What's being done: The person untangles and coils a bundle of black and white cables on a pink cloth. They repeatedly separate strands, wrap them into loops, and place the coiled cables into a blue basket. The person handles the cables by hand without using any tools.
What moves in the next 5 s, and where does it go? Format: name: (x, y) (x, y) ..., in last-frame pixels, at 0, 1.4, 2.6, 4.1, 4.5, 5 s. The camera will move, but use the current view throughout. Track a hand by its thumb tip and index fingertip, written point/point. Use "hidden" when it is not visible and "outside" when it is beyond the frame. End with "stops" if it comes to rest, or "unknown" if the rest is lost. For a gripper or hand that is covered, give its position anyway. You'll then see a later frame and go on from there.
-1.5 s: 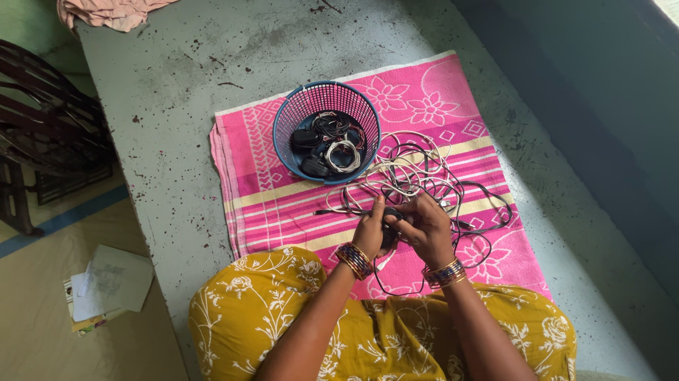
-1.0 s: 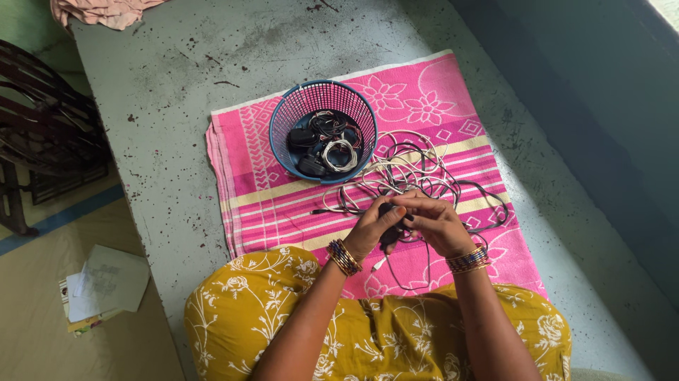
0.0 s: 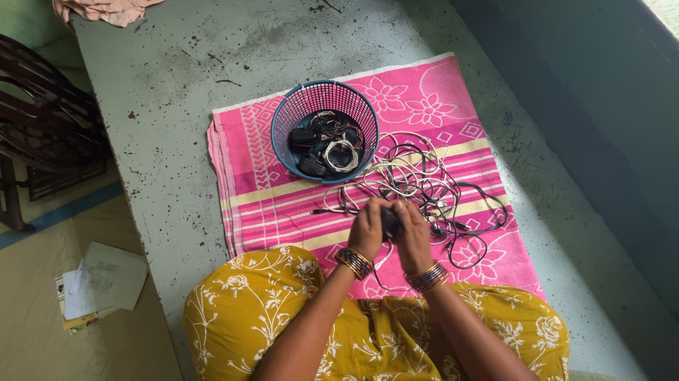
black charger with thin cord: (389, 220) (376, 210) (370, 220) (377, 214) (368, 201) (368, 202)
left hand: (375, 201)/(387, 204) (367, 198)/(374, 192) (371, 197)/(371, 196) (374, 203)/(367, 198) (375, 193)/(376, 193) (351, 183)/(369, 194)
right hand: (398, 205)/(386, 207) (371, 232)/(381, 211) (368, 236)/(375, 212) (376, 230)/(385, 219) (379, 227)/(385, 212) (369, 237)/(368, 227)

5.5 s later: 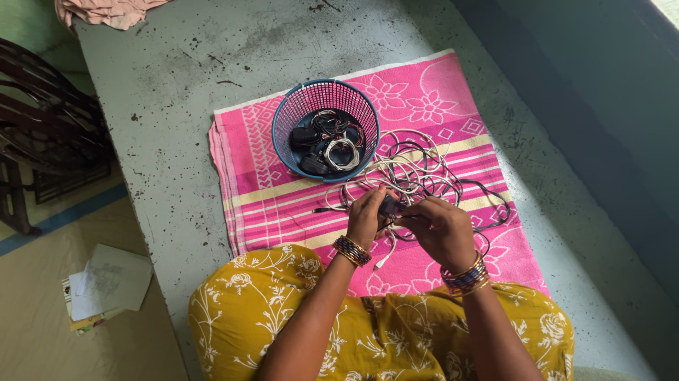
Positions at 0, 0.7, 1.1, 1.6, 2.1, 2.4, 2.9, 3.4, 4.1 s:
black charger with thin cord: (388, 210) (403, 223) (396, 228) (388, 198) (379, 205) (387, 214) (402, 228) (390, 213) (368, 214)
left hand: (379, 187)/(395, 199) (401, 204)/(410, 190) (397, 213)/(404, 196) (370, 180)/(395, 191) (367, 185)/(381, 195) (382, 192)/(393, 198) (407, 216)/(417, 218) (369, 187)/(385, 194) (352, 177)/(365, 193)
right hand: (400, 222)/(405, 213) (415, 218)/(414, 208) (406, 228)/(393, 219) (391, 217)/(400, 190) (375, 228)/(381, 205) (393, 232)/(393, 213) (409, 233)/(409, 203) (398, 223)/(407, 200) (373, 240)/(378, 227)

